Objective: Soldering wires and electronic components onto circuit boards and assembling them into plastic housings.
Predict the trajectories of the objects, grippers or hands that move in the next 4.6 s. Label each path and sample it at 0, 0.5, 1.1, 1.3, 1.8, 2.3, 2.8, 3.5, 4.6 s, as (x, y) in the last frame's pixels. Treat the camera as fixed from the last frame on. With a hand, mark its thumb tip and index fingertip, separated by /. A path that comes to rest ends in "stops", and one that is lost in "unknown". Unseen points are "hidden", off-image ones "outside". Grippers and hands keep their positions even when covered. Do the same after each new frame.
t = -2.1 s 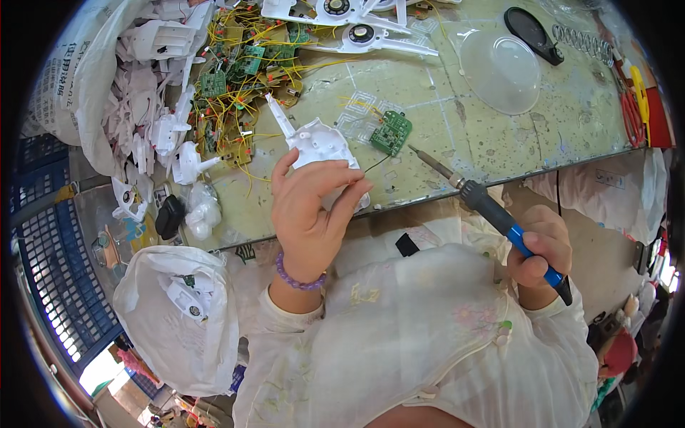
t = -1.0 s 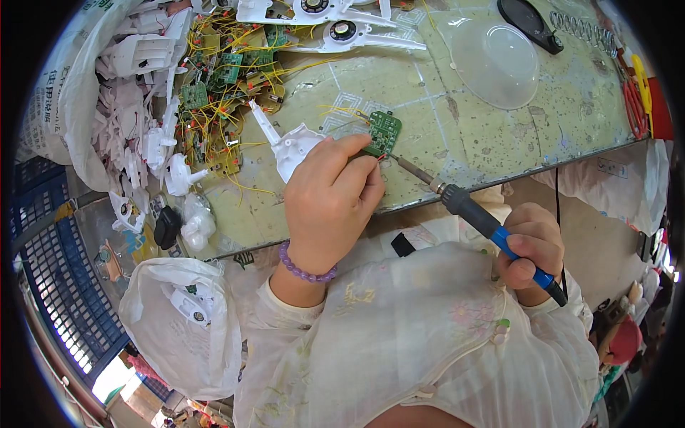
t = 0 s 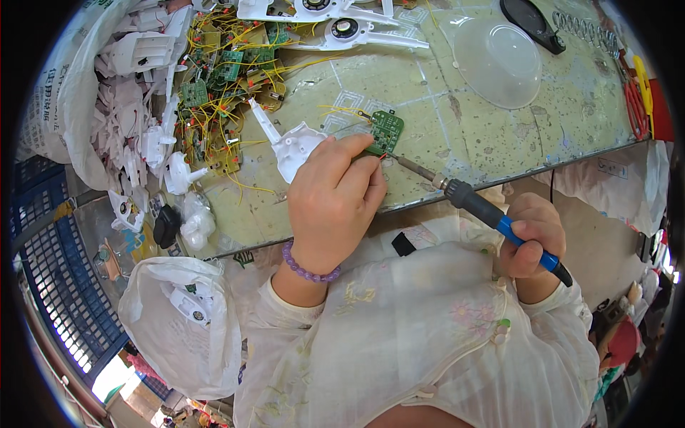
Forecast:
blue-handled soldering iron: (482, 208) (485, 204) (495, 204) (560, 179) hidden (609, 37) stops
white plastic back housing with wires: (301, 152) (301, 152) (301, 152) (301, 152) (301, 152) (301, 152) (331, 180) (323, 180) (299, 160)
green circuit board with yellow wires: (384, 133) (386, 131) (385, 131) (385, 130) (385, 132) (388, 131) (349, 149) (311, 156) hidden
white plastic front housing with speaker: (345, 31) (345, 31) (345, 31) (345, 31) (345, 31) (345, 31) (390, 23) (498, 76) (420, 110)
green circuit board with yellow wires: hidden hidden hidden hidden hidden hidden (342, 33) (395, 25) (395, 25)
right hand: (527, 258)/(519, 223) (524, 245)/(522, 217) (538, 258)/(531, 223) (598, 228)/(597, 213) unknown

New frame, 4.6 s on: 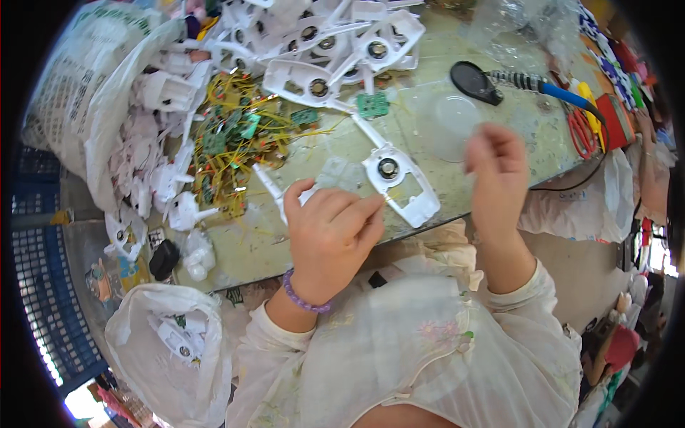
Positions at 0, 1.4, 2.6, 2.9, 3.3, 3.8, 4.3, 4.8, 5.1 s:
blue-handled soldering iron: (533, 83) (473, 207) (461, 208) (460, 206) (461, 200) (489, 205) (492, 196) (486, 180) (478, 178)
left hand: (374, 211)/(377, 204) (379, 187)/(378, 185) (380, 186)/(380, 184) (380, 186)/(381, 186) (380, 186)/(380, 184) (381, 187)/(380, 184) (385, 193)/(383, 187) stops
right hand: (471, 142)/(480, 132) (488, 242)/(499, 225) (479, 243)/(488, 227) (485, 246)/(487, 228) (476, 227)/(477, 217) (510, 234)/(514, 220) (516, 225)/(517, 210) (527, 221)/(521, 204) (528, 224)/(519, 207)

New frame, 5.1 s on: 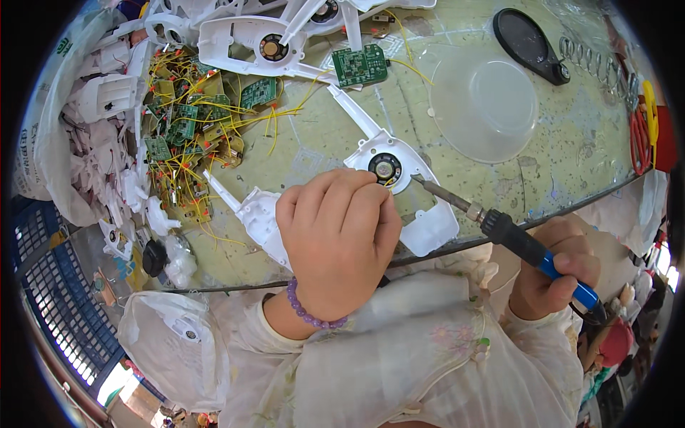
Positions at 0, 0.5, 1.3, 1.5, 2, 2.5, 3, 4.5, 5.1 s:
blue-handled soldering iron: (519, 242) (513, 239) (539, 171) (507, 213) (507, 269) (499, 266) (498, 270) (622, 81) (622, 81)
white plastic back housing with wires: (263, 219) (263, 219) (263, 219) (263, 219) (263, 219) (263, 219) (263, 219) (263, 219) (232, 230)
white plastic front housing with speaker: (386, 171) (381, 168) (385, 164) (394, 186) (397, 185) (395, 184) (397, 185) (299, 196) (287, 195)
left hand: (380, 200)/(380, 194) (379, 196)/(381, 187) (379, 198)/(379, 183) (381, 204)/(376, 193) (390, 204)/(386, 198) (387, 206)/(385, 200) (390, 204)/(386, 200) (352, 263)/(356, 268) (311, 232)/(251, 211)
right hand: (560, 296)/(558, 257) (559, 302)/(555, 263) (523, 270)/(559, 237) (476, 314)/(529, 284) (533, 345)/(538, 298) (523, 328)/(528, 293) (520, 334)/(531, 296) (597, 148)/(602, 137) (340, 220)/(329, 167)

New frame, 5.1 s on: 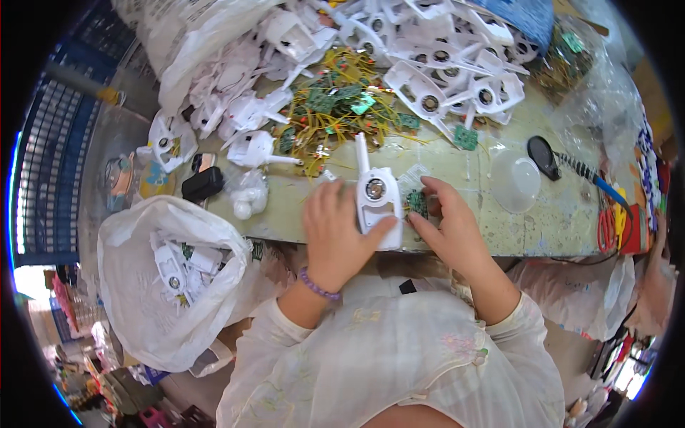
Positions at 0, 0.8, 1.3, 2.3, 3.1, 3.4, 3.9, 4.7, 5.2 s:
white plastic back housing with wires: (330, 193) (159, 302) (166, 280) hidden hidden hidden hidden hidden hidden
white plastic front housing with speaker: (377, 193) (144, 272) (187, 263) hidden hidden hidden hidden hidden hidden
green circuit board with yellow wires: (464, 138) (464, 138) (464, 138) (457, 137) (449, 164) (449, 168) (434, 171) (462, 187) (462, 187)
white plastic back housing with wires: hidden hidden hidden (389, 210) (379, 209) (394, 212) (398, 194) (392, 187) (390, 178)
left hand: (387, 222)/(350, 188) (160, 285)/(149, 264) (146, 233)/(139, 209) (380, 170)/(382, 169) (372, 271)/(358, 233) (389, 236)/(387, 224) (412, 201)/(411, 183) (409, 197)/(407, 187) (431, 204)/(428, 196)
right hand: (415, 218)/(425, 181) (429, 245)/(423, 225) (433, 251)/(429, 234) (462, 148)/(457, 138) (458, 152)/(462, 163) (456, 162)/(463, 164) (433, 184)/(430, 169) (408, 236)/(419, 201) (487, 211)/(497, 200)

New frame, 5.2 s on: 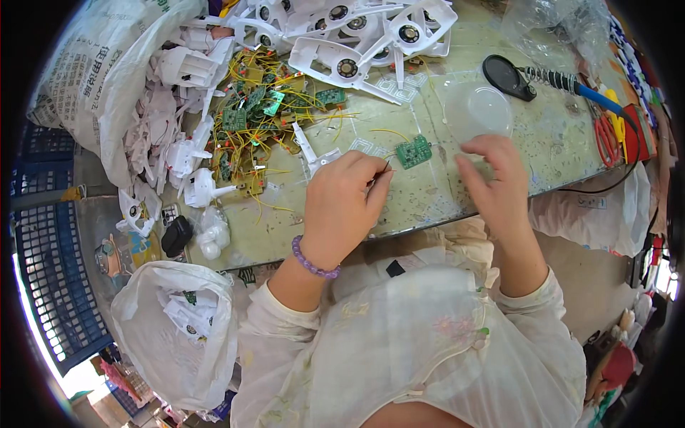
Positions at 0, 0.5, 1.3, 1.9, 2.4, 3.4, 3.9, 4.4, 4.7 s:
blue-handled soldering iron: (566, 83) (566, 83) (567, 82) (568, 83) (568, 83) (498, 211) (477, 204) stops
white plastic back housing with wires: (329, 169) (336, 163) (341, 171) (357, 196) (344, 176) (333, 175) stops
left hand: (387, 178)/(380, 171) (391, 180)/(388, 173) (389, 179)/(386, 174) (389, 180)/(385, 174) (397, 177)/(397, 170) (386, 182)/(386, 176) stops
right hand: (456, 164)/(463, 149) (406, 179)/(411, 168) (597, 91)/(604, 93) (404, 189)/(406, 172) (429, 206)/(438, 189) (519, 244)/(517, 227) (499, 232)/(497, 216) (496, 230)/(495, 215) (492, 231)/(493, 220)

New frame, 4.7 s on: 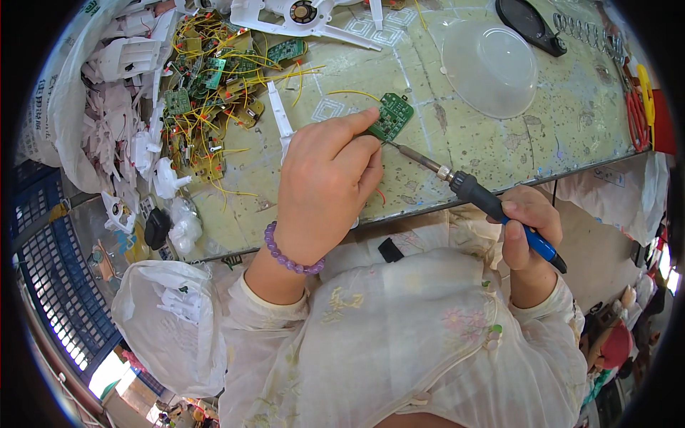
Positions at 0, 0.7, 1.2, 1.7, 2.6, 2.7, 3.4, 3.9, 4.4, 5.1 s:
blue-handled soldering iron: (483, 197) (491, 195) (533, 183) (523, 185) (491, 198) (491, 197) (490, 198) (489, 198) (501, 198) hidden
left hand: (369, 151)/(371, 143) (369, 151)/(371, 143) (356, 178)/(370, 158) (372, 175)/(378, 166) (372, 146)/(368, 140) (372, 146)/(368, 140) unknown
right hand: (504, 222)/(508, 209) (518, 223)/(518, 206) (561, 219)/(554, 192) (552, 217)/(544, 192) (516, 225)/(513, 203) (515, 225)/(513, 203) (518, 228)/(514, 206) (508, 224)/(510, 209) (523, 230)/(523, 211) unknown

